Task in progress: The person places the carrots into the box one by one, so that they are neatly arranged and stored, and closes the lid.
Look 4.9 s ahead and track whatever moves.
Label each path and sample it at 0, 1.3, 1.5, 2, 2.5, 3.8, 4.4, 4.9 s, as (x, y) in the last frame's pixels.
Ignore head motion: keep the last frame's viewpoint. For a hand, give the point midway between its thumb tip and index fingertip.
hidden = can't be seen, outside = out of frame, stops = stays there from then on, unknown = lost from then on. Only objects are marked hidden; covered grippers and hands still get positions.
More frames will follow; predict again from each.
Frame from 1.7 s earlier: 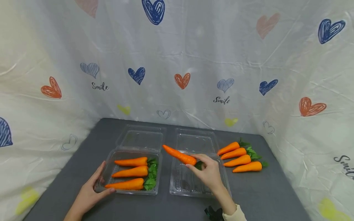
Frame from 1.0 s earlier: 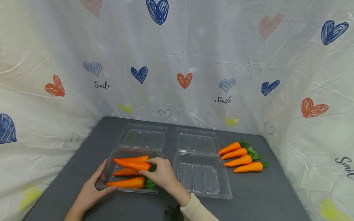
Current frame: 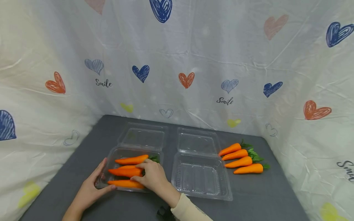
clear plastic clamshell box: (133, 165) (134, 164) (134, 164) (135, 164) (133, 165) (132, 173) (130, 172) (131, 170)
left hand: (110, 171) (112, 145) (114, 145) (114, 145) (112, 149) (100, 172) (98, 177) (97, 183)
right hand: (131, 174) (162, 154) (161, 155) (162, 152) (163, 154) (155, 186) (151, 186) (153, 190)

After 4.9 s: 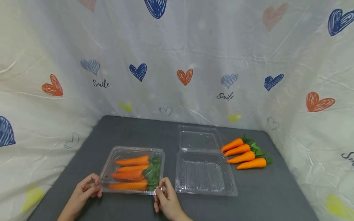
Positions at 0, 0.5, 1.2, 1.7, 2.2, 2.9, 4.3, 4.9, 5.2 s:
orange carrot: (131, 175) (131, 175) (131, 170) (126, 157) (121, 143) stops
clear plastic clamshell box: (133, 170) (132, 170) (131, 165) (126, 151) (121, 138) stops
left hand: (98, 185) (98, 185) (107, 174) (104, 159) (100, 144) (85, 143) (181, 173) (183, 176) (183, 177)
right hand: (155, 190) (154, 189) (151, 180) (145, 162) (138, 147) (140, 160) (263, 156) (257, 161) (258, 162)

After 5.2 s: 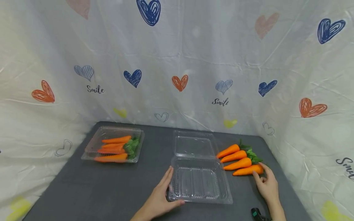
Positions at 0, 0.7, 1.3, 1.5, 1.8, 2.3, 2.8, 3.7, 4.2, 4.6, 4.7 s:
orange carrot: (251, 170) (251, 172) (250, 171) (250, 167) (242, 160) (217, 154) (183, 170) (186, 178) (189, 174) (197, 168) (197, 169)
right hand: (255, 167) (257, 173) (255, 173) (255, 170) (247, 164) (223, 158) (202, 167) (189, 179) (191, 180) (201, 171) (201, 171)

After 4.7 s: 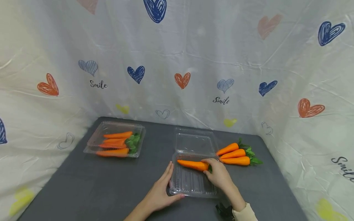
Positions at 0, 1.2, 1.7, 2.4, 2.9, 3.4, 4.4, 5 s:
orange carrot: (238, 161) (238, 161) (239, 160) (236, 161) (239, 162) (237, 161) (196, 172) (197, 172)
right hand: (201, 167) (238, 159) (248, 158) (240, 164) (242, 165) (240, 165) (201, 175) (203, 176)

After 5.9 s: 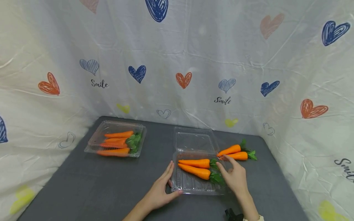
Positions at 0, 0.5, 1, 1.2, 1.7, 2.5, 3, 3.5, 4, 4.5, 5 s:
orange carrot: (238, 156) (238, 156) (237, 156) (237, 157) (237, 158) (238, 157) (242, 159) (235, 159) (208, 167) (199, 179) (200, 181)
right hand: (218, 160) (239, 158) (241, 151) (241, 151) (239, 156) (241, 158) (246, 161) (239, 162) (213, 169) (203, 179) (204, 181)

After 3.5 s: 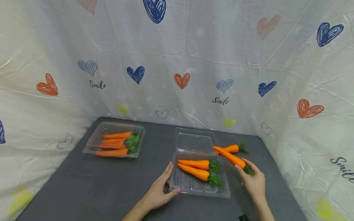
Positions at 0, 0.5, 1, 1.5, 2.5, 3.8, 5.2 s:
orange carrot: (233, 159) (207, 167) (198, 179) (198, 180) stops
right hand: (237, 162) (211, 169) (202, 179) (202, 181) (205, 176) (234, 147) (236, 152)

